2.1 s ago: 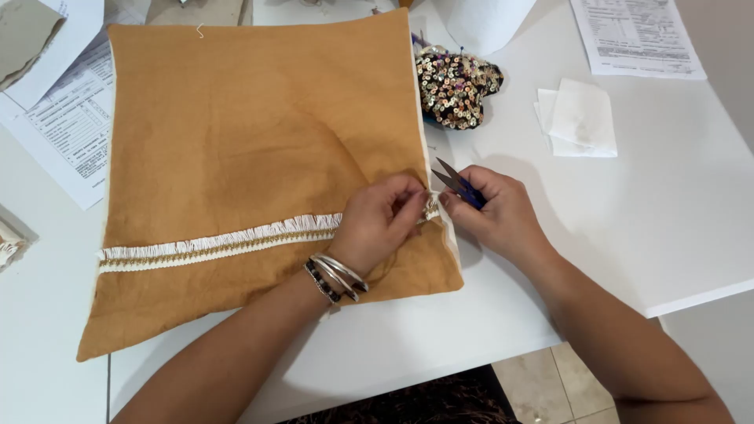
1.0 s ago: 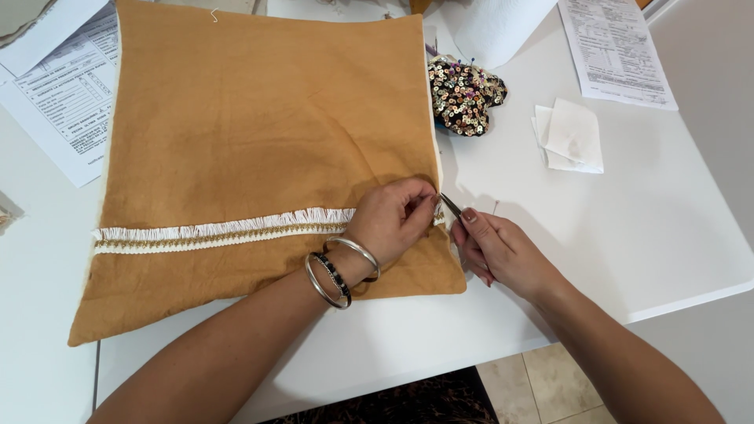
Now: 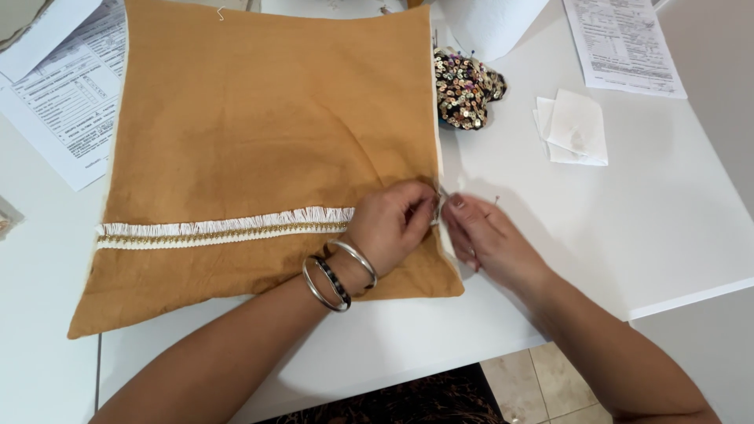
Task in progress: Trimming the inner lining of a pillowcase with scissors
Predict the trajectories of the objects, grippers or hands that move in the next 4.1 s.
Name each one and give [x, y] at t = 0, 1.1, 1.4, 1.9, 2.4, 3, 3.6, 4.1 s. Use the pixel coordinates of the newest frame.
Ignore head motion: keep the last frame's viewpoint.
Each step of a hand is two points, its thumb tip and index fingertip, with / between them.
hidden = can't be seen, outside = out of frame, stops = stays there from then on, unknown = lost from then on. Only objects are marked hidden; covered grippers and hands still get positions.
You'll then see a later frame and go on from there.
mustard pillowcase with white fringe and cream lining: [273, 160] [289, 172] [307, 177] [293, 180] [265, 151] [267, 160] [260, 167] [260, 169]
blue-handled thread snips: [449, 200] [457, 183] [461, 201] [428, 230] [402, 211] [406, 222] [418, 225] [393, 247]
left hand: [433, 204]/[437, 199] [415, 163]/[449, 107] [396, 121]/[407, 104] [256, 231]/[200, 227] [338, 221]/[321, 223] [362, 246]/[363, 262] [359, 246]/[342, 278] [359, 249]/[347, 281]
right hand: [453, 196]/[447, 231] [433, 202]/[437, 191] [444, 219]/[445, 207] [417, 254]/[399, 219] [387, 236]/[387, 224] [381, 237]/[382, 230] [424, 241]/[416, 230] [405, 257]/[404, 266]

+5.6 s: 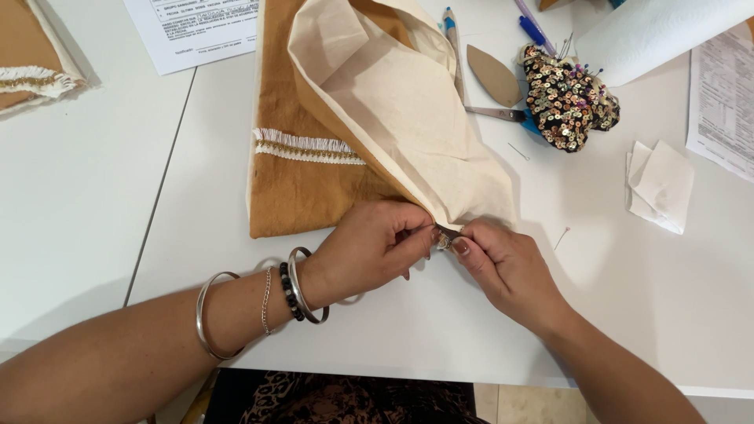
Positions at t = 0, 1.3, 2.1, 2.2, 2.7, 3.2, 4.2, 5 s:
mustard pillowcase with white fringe and cream lining: [363, 118] [379, 107] [377, 105] [377, 107] [374, 107] [372, 106] [370, 110] [389, 105]
blue-handled thread snips: [452, 236] [498, 223] [516, 233] [492, 255] [470, 244] [466, 238] [488, 246] [516, 230]
left hand: [435, 232]/[426, 254] [441, 245]/[439, 264] [441, 231]/[438, 243] [439, 232]/[437, 251] [440, 233]/[440, 248] [439, 233]/[438, 249] [439, 243]/[435, 254] [381, 177]/[370, 175]
right hand: [461, 238]/[464, 259] [474, 224]/[474, 220] [511, 243]/[500, 224] [495, 270]/[479, 253] [477, 254]/[468, 259] [475, 237]/[466, 260] [459, 243]/[466, 222] [489, 237]/[492, 228]

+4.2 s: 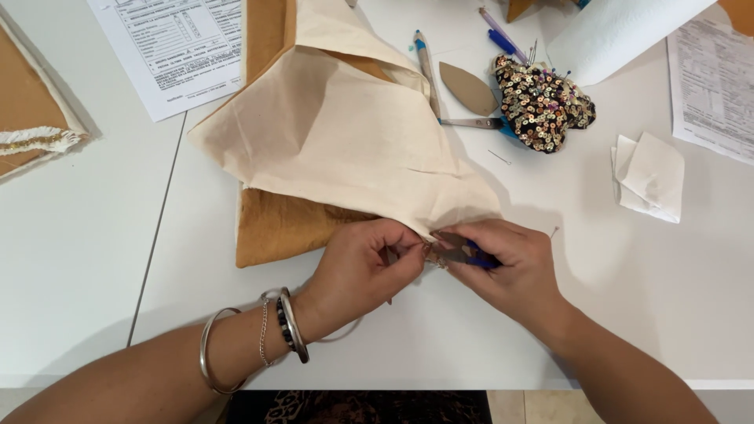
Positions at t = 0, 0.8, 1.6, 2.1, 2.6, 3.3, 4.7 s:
mustard pillowcase with white fringe and cream lining: [342, 135] [358, 129] [355, 140] [350, 140] [344, 143] stops
blue-handled thread snips: [467, 252] [495, 234] [464, 247] [472, 248] [497, 234] [459, 264] [450, 261]
left hand: [419, 254]/[417, 264] [357, 196]/[348, 195] [408, 225]/[387, 224] [439, 267]/[434, 278] [431, 267]/[430, 280] [433, 261]/[427, 285] [433, 267]/[434, 282]
right hand: [439, 252]/[444, 231] [470, 243]/[472, 235] [448, 261]/[447, 252] [451, 260]/[450, 253] [469, 250]/[477, 221] [475, 277]/[466, 267] [459, 261]/[455, 278]

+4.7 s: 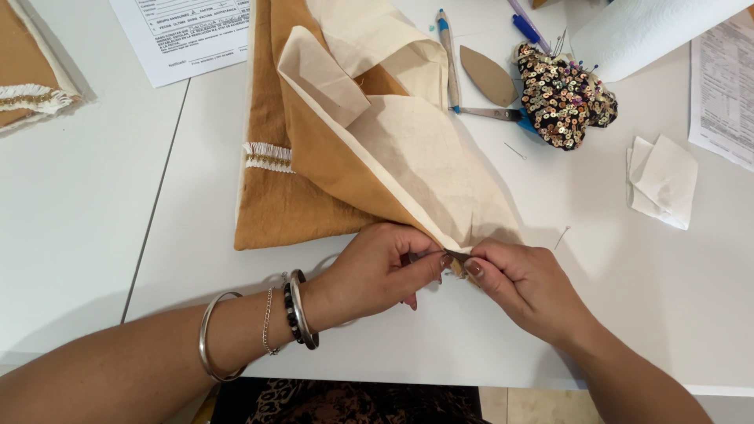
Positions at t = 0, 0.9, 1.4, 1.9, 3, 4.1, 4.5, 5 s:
blue-handled thread snips: [462, 258] [464, 252] [458, 253] [458, 254] [497, 245] [461, 257] [458, 252] [455, 252]
left hand: [445, 263]/[444, 279] [446, 265]/[444, 281] [443, 263]/[441, 281] [444, 265]/[442, 281] [449, 263]/[444, 269] [438, 252]/[432, 274] [437, 250]/[430, 274] [434, 255]/[422, 276]
right hand: [472, 258]/[465, 275] [477, 255]/[467, 269] [467, 257]/[462, 276] [472, 253]/[462, 274] [464, 252]/[467, 249] [481, 266]/[464, 277] [476, 261]/[461, 274] [468, 260]/[460, 269]

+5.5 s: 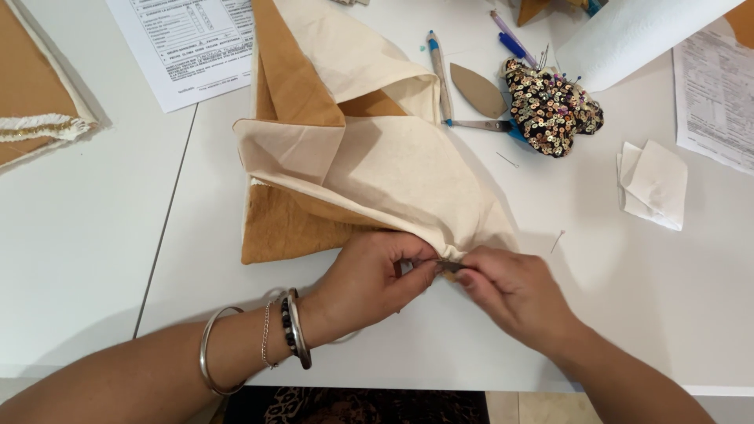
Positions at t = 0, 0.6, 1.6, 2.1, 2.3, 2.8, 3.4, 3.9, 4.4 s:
mustard pillowcase with white fringe and cream lining: [351, 144] [357, 137] [362, 164] [354, 166] stops
blue-handled thread snips: [452, 266] [489, 232] [486, 247] [488, 254] [488, 238] [474, 280] [465, 260] [462, 256] [462, 255]
left hand: [437, 269]/[426, 287] [443, 270]/[430, 285] [410, 194]/[398, 191] [446, 267]/[443, 275] [447, 264]/[445, 272] [449, 256]/[446, 273] [445, 259]/[441, 278] [445, 261]/[442, 279] [443, 261]/[446, 269]
right hand: [462, 276]/[456, 274] [460, 241]/[462, 245] [461, 257]/[462, 249] [463, 263]/[461, 252] [465, 248]/[465, 237] [481, 289]/[473, 292] [481, 270]/[466, 282] [477, 263]/[471, 283] [473, 258]/[465, 281]

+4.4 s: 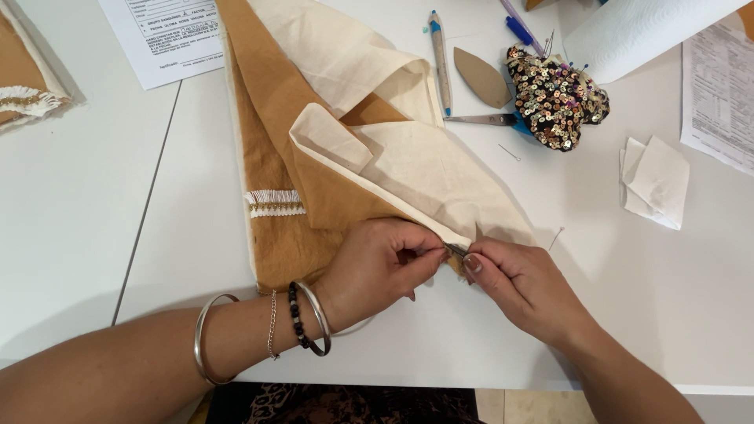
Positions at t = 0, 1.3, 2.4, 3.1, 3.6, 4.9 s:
blue-handled thread snips: [459, 251] [459, 250] [492, 237] [492, 246] [488, 248] [489, 255]
left hand: [440, 257]/[443, 266] [441, 259]/[443, 268] [449, 262]/[449, 266] [454, 257]/[445, 253] [442, 253]/[434, 258] [442, 230]/[437, 244]
right hand: [471, 255]/[461, 277] [471, 254]/[463, 276] [463, 239]/[462, 230] [462, 249]/[461, 239] [454, 256]/[456, 238] [503, 269]/[474, 258]

